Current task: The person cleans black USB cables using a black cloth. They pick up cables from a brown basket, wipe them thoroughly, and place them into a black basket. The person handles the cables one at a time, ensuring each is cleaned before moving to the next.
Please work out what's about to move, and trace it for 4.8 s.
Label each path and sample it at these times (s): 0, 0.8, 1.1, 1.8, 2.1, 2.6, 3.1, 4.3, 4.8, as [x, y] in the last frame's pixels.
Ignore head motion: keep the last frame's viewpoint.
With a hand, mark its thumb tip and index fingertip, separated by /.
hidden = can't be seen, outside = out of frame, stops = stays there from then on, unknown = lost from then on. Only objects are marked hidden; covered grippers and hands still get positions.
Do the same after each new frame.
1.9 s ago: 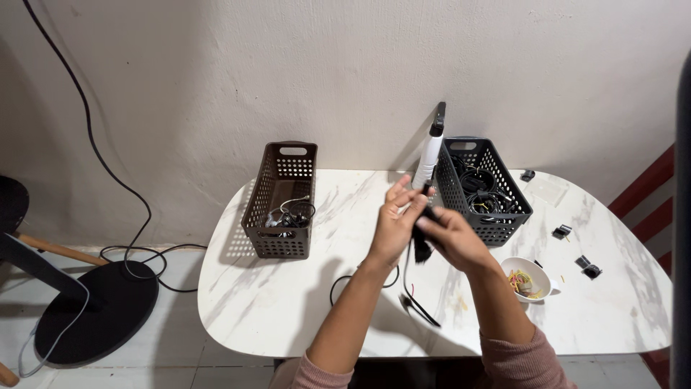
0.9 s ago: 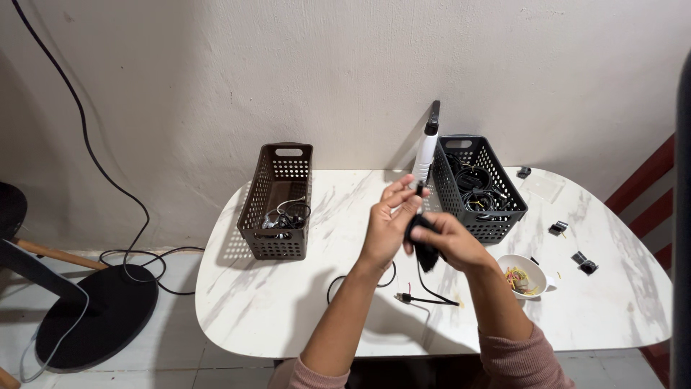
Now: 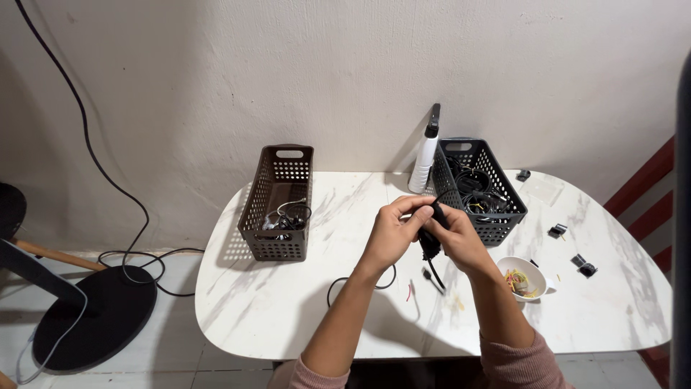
black USB cable: [432, 265] [415, 262] [453, 240] [406, 224] [399, 249] [420, 273] [396, 240] [418, 189] [425, 218]
black cloth: [431, 232] [417, 251] [427, 244] [414, 245] [431, 224] [436, 227] [435, 222] [465, 205] [446, 217]
left hand: [428, 211]/[433, 202] [405, 189]/[417, 191] [421, 205]/[432, 203] [408, 195]/[424, 203] [416, 202]/[427, 196] [427, 208]/[430, 205] [416, 197]/[420, 192] [411, 199]/[415, 191] [429, 217]/[430, 201]
right hand: [424, 218]/[416, 220] [407, 249]/[411, 259] [413, 235]/[412, 246] [409, 235]/[406, 241] [425, 215]/[418, 225] [426, 217]/[420, 223] [428, 216]/[419, 220] [480, 188]/[453, 182] [437, 212]/[437, 200]

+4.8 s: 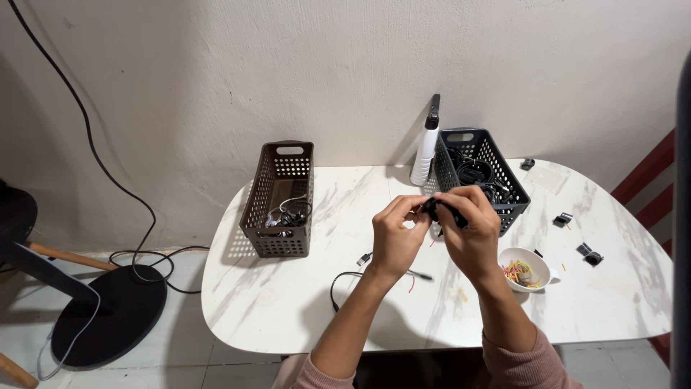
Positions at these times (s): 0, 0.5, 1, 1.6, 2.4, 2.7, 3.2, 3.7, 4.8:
black USB cable: [423, 214] [418, 214] [418, 270] [401, 214] [391, 197] [384, 186] [388, 198] [349, 175] [408, 194]
black cloth: [445, 213] [443, 213] [428, 235] [435, 245] [434, 246] [430, 237] [436, 234] [426, 220] [431, 267]
left hand: [428, 213]/[428, 197] [431, 210]/[430, 197] [423, 201]/[420, 194] [355, 178]/[369, 180] [387, 187]/[405, 187] [409, 192]/[421, 183] [420, 199]/[436, 197] [383, 186]/[398, 185] [417, 207]/[422, 216]
right hand: [436, 208]/[435, 196] [450, 197]/[438, 193] [428, 216]/[419, 223] [428, 231]/[426, 241] [432, 226]/[427, 241] [431, 219]/[426, 232] [436, 213]/[429, 222] [431, 217]/[421, 215] [438, 207]/[424, 205]

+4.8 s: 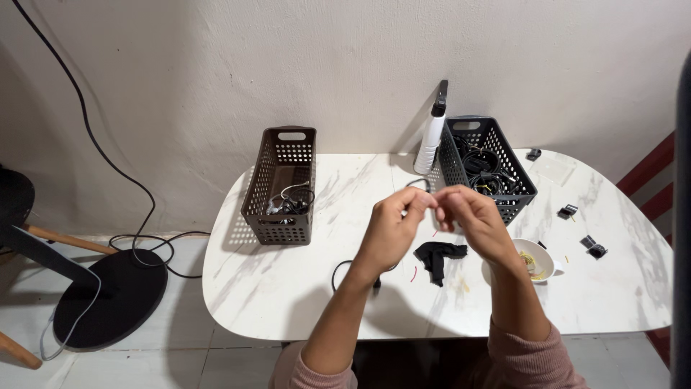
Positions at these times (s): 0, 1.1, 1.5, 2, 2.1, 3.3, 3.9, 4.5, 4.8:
black USB cable: [416, 184] [445, 154] [434, 169] [434, 211] [435, 215] [435, 215] [456, 174] [446, 175] [434, 181]
left hand: [426, 197]/[430, 207] [417, 183]/[424, 176] [409, 179]/[414, 173] [433, 204]/[437, 198] [435, 207]/[437, 204] [429, 207]/[431, 197] [432, 194]/[436, 187] [424, 189]/[420, 173] [409, 184]/[408, 171]
right hand: [446, 198]/[431, 196] [477, 177]/[466, 177] [438, 194]/[429, 191] [455, 199]/[447, 187] [447, 208]/[437, 198] [447, 205]/[441, 201] [482, 182]/[474, 177] [467, 185]/[460, 179] [457, 190]/[448, 182]

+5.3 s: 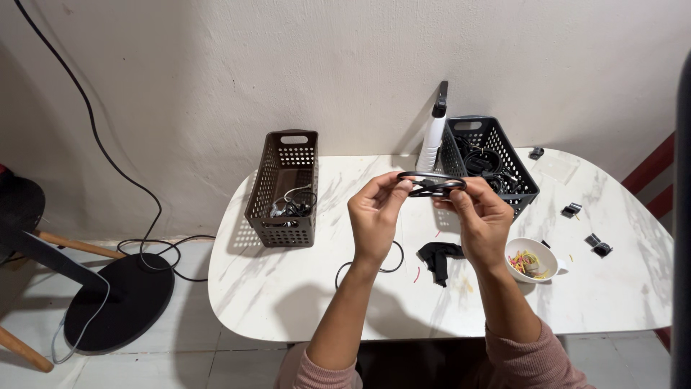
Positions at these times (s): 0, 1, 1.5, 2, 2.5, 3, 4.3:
black USB cable: [431, 184] [429, 174] [423, 191] [414, 195] [418, 204] [413, 202] [421, 212]
left hand: [407, 183]/[406, 174] [429, 193]/[427, 189] [417, 200]/[422, 202] [410, 203]/[411, 204] [417, 208]/[405, 184] [399, 190]/[410, 196] [416, 203]/[418, 203]
right hand: [456, 192]/[449, 184] [454, 189]/[445, 188] [444, 197]/[437, 197] [424, 210]/[420, 200] [423, 221]/[418, 218] [425, 221]/[414, 215] [437, 203]/[429, 192]

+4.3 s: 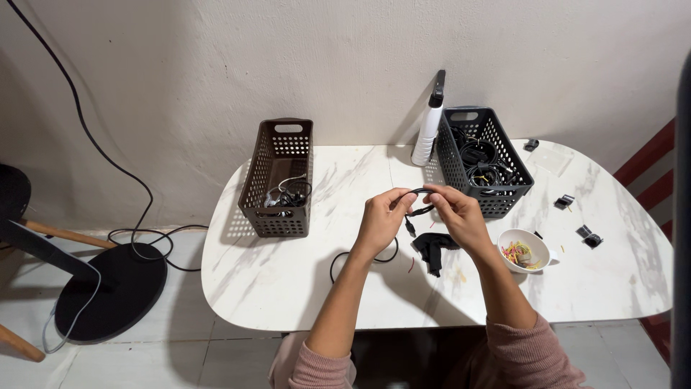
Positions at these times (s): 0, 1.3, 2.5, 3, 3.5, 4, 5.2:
black USB cable: [418, 204] [423, 210] [512, 248] [503, 245] [467, 234] [430, 230] [425, 229]
small black cable tie: [539, 234] [539, 234] [539, 234] [531, 209] [488, 208] [434, 215] [426, 214]
left hand: [412, 196]/[414, 196] [417, 197]/[419, 190] [510, 230]/[513, 229] [496, 228]/[500, 227] [465, 222]/[467, 216] [425, 217]/[424, 213] [422, 215]/[425, 214]
right hand: [434, 196]/[426, 184] [440, 199]/[432, 195] [554, 215]/[549, 214] [519, 220]/[514, 212] [473, 210]/[468, 204] [436, 220]/[432, 209] [436, 220]/[431, 209]

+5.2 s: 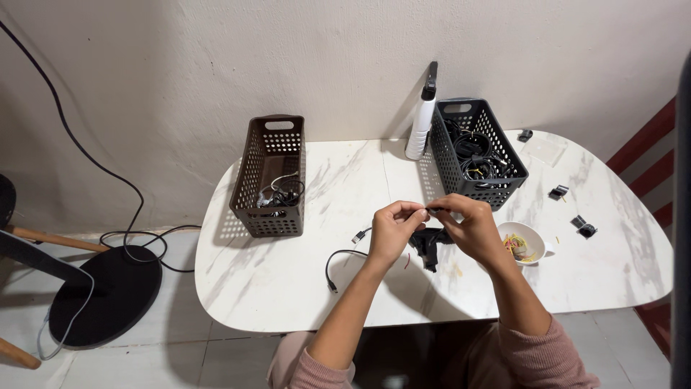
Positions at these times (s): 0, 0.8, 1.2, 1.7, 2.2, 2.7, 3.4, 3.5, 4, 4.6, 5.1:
black USB cable: [425, 224] [425, 229] [426, 231] [423, 227] [426, 228] [424, 217] [429, 202] [431, 202] [426, 199] [485, 159] [475, 163]
small black cable tie: [428, 211] [423, 214] [426, 217] [421, 212] [425, 213] [428, 202] [444, 191] [446, 191] [440, 188] [473, 162] [492, 146]
left hand: [423, 210]/[425, 208] [417, 208]/[420, 211] [423, 214]/[424, 218] [419, 215]/[418, 215] [422, 215]/[423, 215] [409, 204]/[415, 200] [417, 214]/[424, 215] [421, 223]/[425, 219] [424, 216]/[424, 210] [480, 159]/[472, 160] [475, 168]/[451, 151]
right hand: [436, 214]/[432, 203] [431, 217]/[426, 206] [434, 224]/[430, 213] [427, 219]/[426, 210] [434, 216]/[428, 208] [444, 207]/[435, 194] [453, 200]/[444, 195] [456, 199]/[447, 194] [448, 201]/[436, 201] [505, 149]/[497, 151] [493, 159]/[491, 152]

